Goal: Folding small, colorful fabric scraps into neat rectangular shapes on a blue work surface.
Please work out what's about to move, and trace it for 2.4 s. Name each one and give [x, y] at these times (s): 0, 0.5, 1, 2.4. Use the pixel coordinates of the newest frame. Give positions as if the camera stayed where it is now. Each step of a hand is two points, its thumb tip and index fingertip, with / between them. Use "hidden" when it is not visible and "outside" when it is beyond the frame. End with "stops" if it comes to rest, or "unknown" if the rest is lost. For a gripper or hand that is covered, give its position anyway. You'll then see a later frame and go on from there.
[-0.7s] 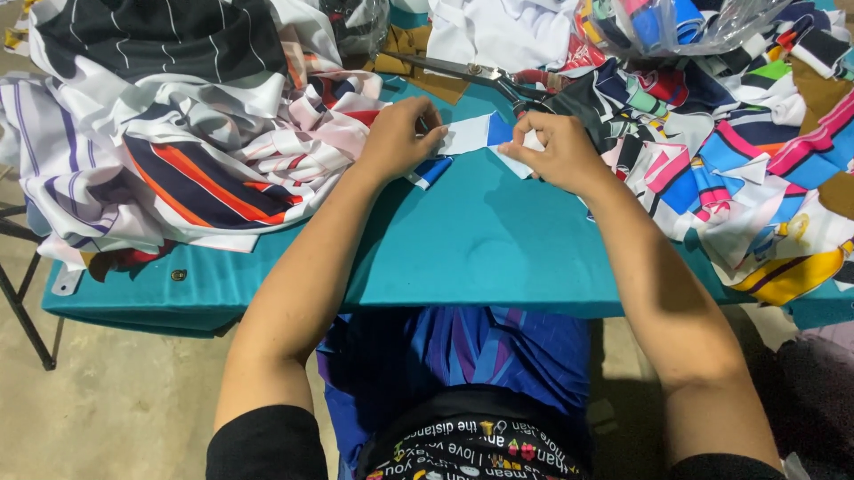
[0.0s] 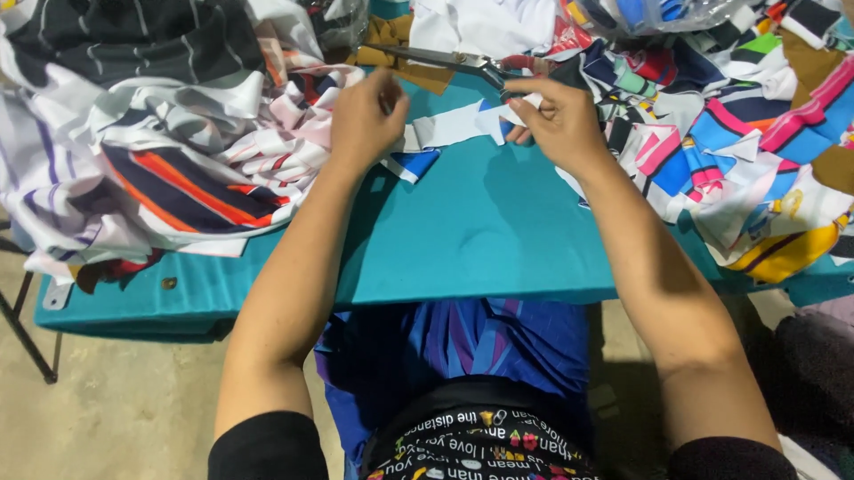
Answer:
white and blue fabric strip: [478, 121] [507, 97] [487, 113] [473, 127]
left hand: [405, 102]/[402, 104] [428, 111]/[427, 96] [436, 102]/[447, 86] [474, 129]/[463, 125]
right hand: [513, 105]/[507, 83] [553, 72]/[584, 26] [512, 115]/[509, 83] [488, 128]/[484, 117]

